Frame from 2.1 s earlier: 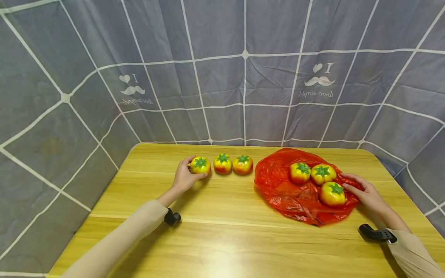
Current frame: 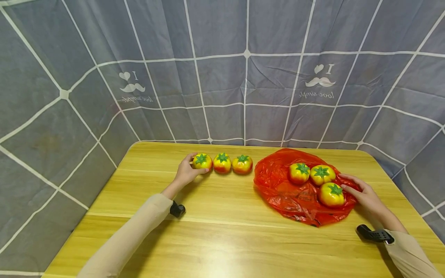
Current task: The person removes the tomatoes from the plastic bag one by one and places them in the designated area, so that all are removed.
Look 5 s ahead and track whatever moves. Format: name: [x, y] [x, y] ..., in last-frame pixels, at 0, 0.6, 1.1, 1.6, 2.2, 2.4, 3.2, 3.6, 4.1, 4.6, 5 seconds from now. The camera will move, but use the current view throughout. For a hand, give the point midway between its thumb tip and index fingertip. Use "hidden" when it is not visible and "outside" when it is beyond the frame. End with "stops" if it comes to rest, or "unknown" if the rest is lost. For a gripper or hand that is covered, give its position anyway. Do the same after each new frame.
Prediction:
left hand: [200, 161] [199, 161] [198, 158] [213, 157] [238, 158] [247, 157] [276, 155] [288, 155] [297, 161] [300, 166] [299, 168]

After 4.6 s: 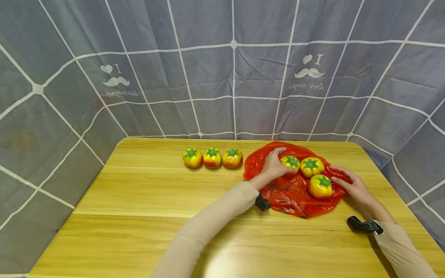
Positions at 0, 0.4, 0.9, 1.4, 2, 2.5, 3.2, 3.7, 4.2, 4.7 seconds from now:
yellow-red tomato with green top: [290, 165] [289, 165] [289, 165] [289, 165] [290, 166] [290, 165] [285, 161] [270, 160] [254, 163] [239, 168]
left hand: [289, 159] [289, 162] [288, 164] [288, 165] [289, 166] [289, 165] [283, 161] [269, 159] [252, 163] [238, 168]

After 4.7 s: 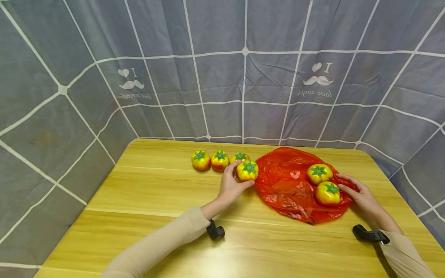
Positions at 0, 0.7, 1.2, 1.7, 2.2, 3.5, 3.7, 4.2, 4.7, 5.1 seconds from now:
yellow-red tomato with green top: [247, 171] [242, 175] stops
left hand: [246, 171] [240, 176] [238, 177] [238, 179] [237, 179] [236, 178] [234, 176] [235, 172] [248, 172] [263, 175]

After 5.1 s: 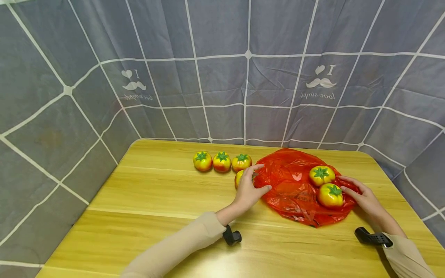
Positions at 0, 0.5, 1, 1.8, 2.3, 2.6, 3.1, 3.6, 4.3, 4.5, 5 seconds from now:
left hand: [266, 176] [285, 181] [305, 183] [325, 187] [328, 192] stops

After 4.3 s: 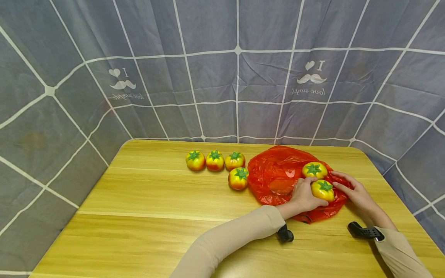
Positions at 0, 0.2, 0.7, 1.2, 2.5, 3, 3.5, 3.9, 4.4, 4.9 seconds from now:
yellow-red tomato with green top: [323, 191] [322, 191] [322, 189] [320, 187] [296, 184] [287, 182] [272, 181] [256, 181] [239, 181] [225, 179]
left hand: [322, 191] [322, 191] [321, 190] [319, 187] [295, 184] [285, 182] [269, 181] [253, 181] [236, 181] [221, 179]

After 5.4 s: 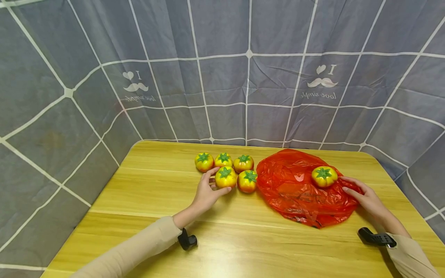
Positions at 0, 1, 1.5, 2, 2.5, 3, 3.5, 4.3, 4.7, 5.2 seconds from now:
left hand: [223, 178] [222, 181] [223, 181] [223, 180] [223, 180] [223, 181] [222, 180] [233, 175] [248, 174] [267, 173]

